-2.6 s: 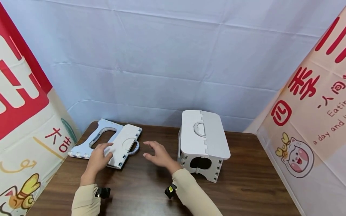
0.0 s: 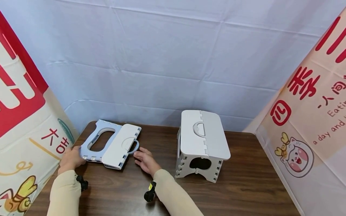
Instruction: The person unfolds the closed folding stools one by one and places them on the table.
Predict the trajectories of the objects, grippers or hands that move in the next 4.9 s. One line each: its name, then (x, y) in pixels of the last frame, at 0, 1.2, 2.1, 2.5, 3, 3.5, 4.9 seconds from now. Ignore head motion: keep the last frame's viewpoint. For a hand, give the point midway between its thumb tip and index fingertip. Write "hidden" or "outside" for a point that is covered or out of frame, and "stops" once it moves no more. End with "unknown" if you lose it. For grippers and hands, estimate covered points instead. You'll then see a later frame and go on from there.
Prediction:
blue and white folding stool: (108, 143) (110, 145) (113, 145) (115, 143) (119, 142) (122, 141) (127, 139)
left hand: (87, 154) (85, 157) (89, 161) (93, 163) (99, 166) (106, 167) (122, 169)
right hand: (141, 151) (139, 149) (139, 141) (139, 136) (139, 133) (139, 129) (134, 122)

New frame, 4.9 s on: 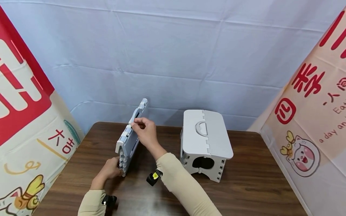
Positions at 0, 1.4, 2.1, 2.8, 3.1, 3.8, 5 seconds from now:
left hand: (126, 168) (133, 169) (130, 157) stops
right hand: (137, 122) (133, 119) (133, 119) (132, 119) (133, 120) (141, 138) (133, 155)

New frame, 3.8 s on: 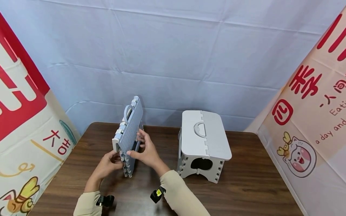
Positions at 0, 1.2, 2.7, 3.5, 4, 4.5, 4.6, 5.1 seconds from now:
right hand: (139, 139) (131, 156) (135, 156) (140, 157) (142, 157) (144, 157) (144, 157) (147, 157)

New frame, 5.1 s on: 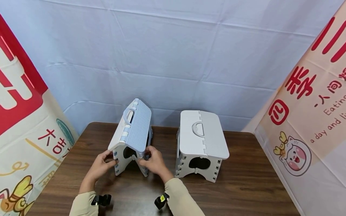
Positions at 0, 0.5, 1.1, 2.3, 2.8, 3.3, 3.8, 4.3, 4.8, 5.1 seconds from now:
left hand: (122, 157) (121, 157) (120, 157) (120, 157) (120, 157) (121, 157) (120, 155) (113, 148) (114, 147) (118, 146)
right hand: (146, 156) (147, 156) (148, 157) (150, 157) (150, 158) (149, 157) (151, 149) (150, 144) (146, 142) (144, 140)

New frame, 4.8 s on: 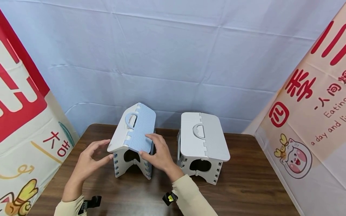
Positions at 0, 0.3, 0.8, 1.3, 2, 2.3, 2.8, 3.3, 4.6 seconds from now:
left hand: (115, 148) (119, 147) (123, 145) (126, 144) (126, 144) (126, 144) (127, 144) (128, 145) (131, 147)
right hand: (147, 143) (145, 142) (141, 140) (137, 141) (136, 142) (137, 142) (137, 142) (138, 143) (139, 144)

